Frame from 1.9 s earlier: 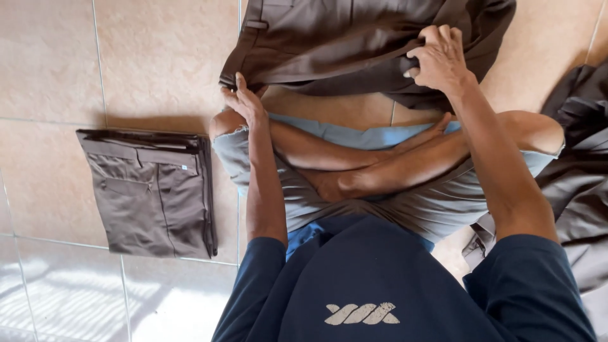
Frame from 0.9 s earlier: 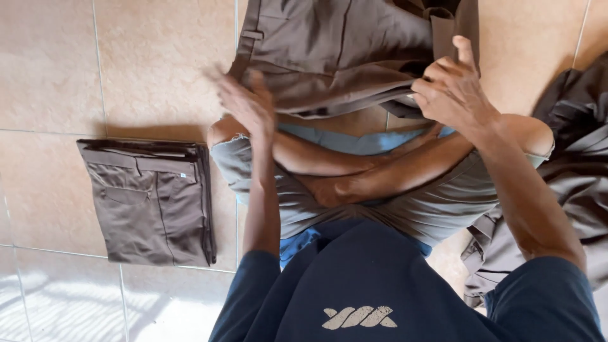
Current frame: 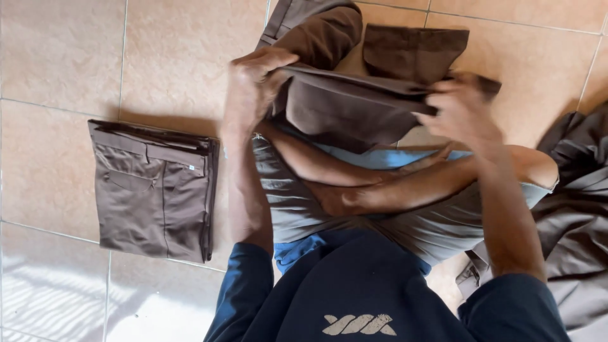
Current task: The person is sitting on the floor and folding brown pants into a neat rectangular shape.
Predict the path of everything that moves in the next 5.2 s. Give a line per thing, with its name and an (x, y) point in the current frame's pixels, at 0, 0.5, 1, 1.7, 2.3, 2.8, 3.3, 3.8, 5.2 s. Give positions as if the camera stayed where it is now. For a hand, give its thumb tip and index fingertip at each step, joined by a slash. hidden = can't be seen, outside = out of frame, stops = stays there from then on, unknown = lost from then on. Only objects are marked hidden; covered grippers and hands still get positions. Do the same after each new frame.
brown pants: (356, 95) (380, 57) (390, 52) (346, 70) (344, 68) (334, 62) (324, 62) (332, 63) (347, 61)
left hand: (291, 70)/(296, 54) (271, 17)/outside (299, 113)/(305, 108) (282, 100)/(275, 70) (333, 72)/(312, 46) (397, 110)/(371, 68) (313, 68)/(314, 67) (327, 86)/(312, 66) (337, 74)/(336, 60)
right hand: (421, 116)/(434, 116) (539, 64)/(552, 16) (449, 108)/(458, 94) (401, 121)/(396, 119) (478, 95)/(503, 91) (459, 61)/(473, 56) (444, 82)/(474, 79) (449, 87)/(492, 66) (497, 66)/(500, 59)

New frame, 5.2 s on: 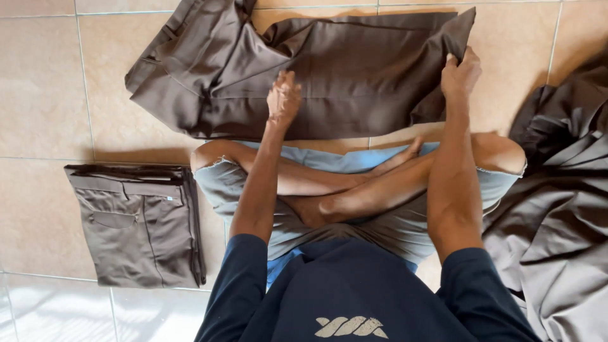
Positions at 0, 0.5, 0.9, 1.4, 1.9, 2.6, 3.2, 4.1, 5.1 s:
brown pants: (306, 74) (296, 72) (298, 67) (300, 70) (293, 73) (298, 70) (303, 71) (304, 75) (314, 75)
left hand: (298, 88)/(294, 75) (268, 30)/(268, 25) (255, 21)/(257, 28) (295, 41)/(276, 18) (285, 53)/(271, 31) (324, 127)/(320, 116) (318, 126)/(316, 128) (288, 126)/(271, 100) (309, 124)/(312, 120)
right hand: (451, 61)/(453, 54) (454, 62)/(455, 55) (450, 68)/(453, 61) (445, 73)/(454, 71) (466, 82)/(467, 73) (469, 83)/(468, 78) (440, 79)/(455, 62) (462, 82)/(457, 74) (465, 72)/(473, 69)

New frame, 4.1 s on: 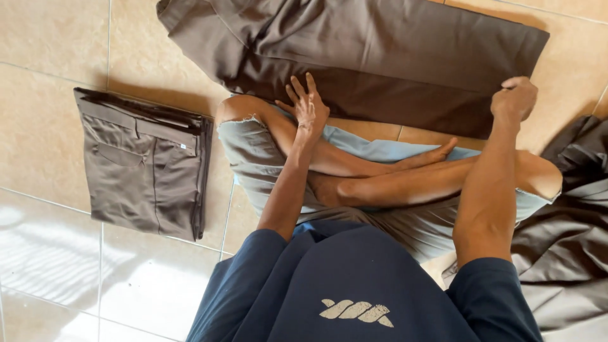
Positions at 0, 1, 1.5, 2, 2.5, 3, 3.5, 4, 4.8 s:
brown pants: (347, 57) (356, 59) (325, 52) (328, 52) (328, 50) (312, 47) (349, 47) (328, 45) (366, 51)
left hand: (318, 108)/(307, 77) (342, 111)/(347, 106) (367, 88)/(366, 86) (378, 75)/(363, 78) (418, 71)/(406, 72) (351, 67)/(342, 71) (427, 69)/(413, 62) (322, 65)/(307, 58) (372, 64)/(365, 51)
right hand: (509, 99)/(506, 89) (514, 89)/(523, 87) (412, 68)/(426, 55) (344, 135)/(341, 121) (379, 114)/(381, 107) (430, 69)/(433, 71) (510, 70)/(509, 86) (450, 70)/(453, 77) (510, 93)/(509, 93)

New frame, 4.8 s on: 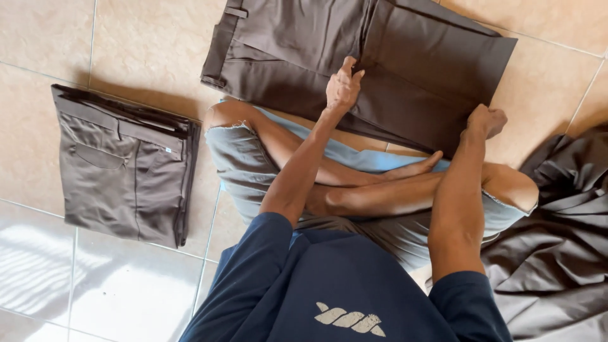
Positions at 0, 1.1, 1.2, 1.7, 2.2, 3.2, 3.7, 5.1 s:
brown pants: (351, 65) (363, 53) (360, 55) (355, 57) (347, 61) (303, 54) (356, 53) (379, 46)
left hand: (358, 78)/(351, 65) (350, 91)/(363, 62) (347, 91)/(360, 61) (351, 86)/(360, 63) (346, 82)/(348, 70) (336, 90)/(358, 85) (384, 123)/(376, 115) (325, 63)/(310, 40)
right hand: (485, 112)/(483, 112) (488, 37)/(518, 19) (486, 32)/(518, 13) (474, 105)/(492, 112) (471, 99)/(476, 104) (319, 28)/(322, 26) (403, 76)/(421, 82) (419, 40)/(443, 19)

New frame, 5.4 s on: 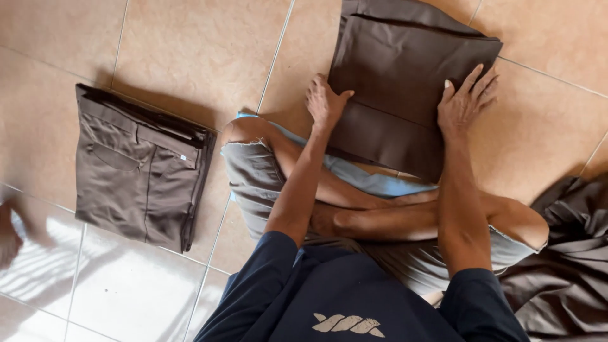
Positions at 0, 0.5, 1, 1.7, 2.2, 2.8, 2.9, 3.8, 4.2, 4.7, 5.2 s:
brown pants: (404, 85) (416, 92) (376, 56) (394, 73) (419, 81) (422, 80) (430, 93) (423, 89) (409, 86) stops
left hand: (350, 93)/(326, 82) (364, 88)/(353, 83) (500, 65)/(511, 54) (346, 116)/(326, 113) (356, 98)/(348, 92) (352, 117)/(342, 115) (374, 149)/(365, 150) (333, 83)/(326, 91) (342, 116)/(337, 119) (344, 105)/(329, 99) (355, 96)/(333, 81)
right hand: (449, 82)/(481, 66) (442, 85)/(470, 75) (508, 50)/(488, 28) (391, 123)/(400, 125) (458, 116)/(472, 121) (489, 105)/(492, 105) (508, 96)/(517, 85) (382, 163)/(388, 164) (463, 125)/(484, 119) (453, 132)/(475, 130) (456, 118)/(483, 118)

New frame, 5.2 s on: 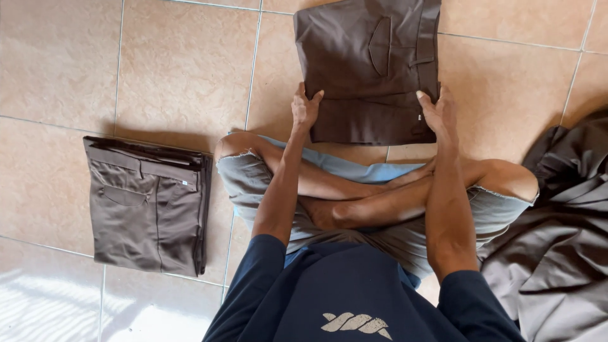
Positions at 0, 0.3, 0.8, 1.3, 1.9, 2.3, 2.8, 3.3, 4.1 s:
brown pants: (369, 71) (371, 69) (350, 88) (122, 161) (111, 281) (137, 252) stops
left hand: (324, 93)/(303, 85) (322, 87)/(304, 76) (281, 93)/(272, 80) outside (113, 335)/(110, 334) (136, 300)/(127, 317) (208, 154)/(172, 143) outside outside/(566, 329)
right hand: (416, 90)/(444, 86) (421, 87)/(434, 86) (414, 70)/(414, 66) (160, 80)/(166, 69) (148, 237)/(140, 221) (172, 217)/(164, 201) (302, 141)/(315, 119) outside outside

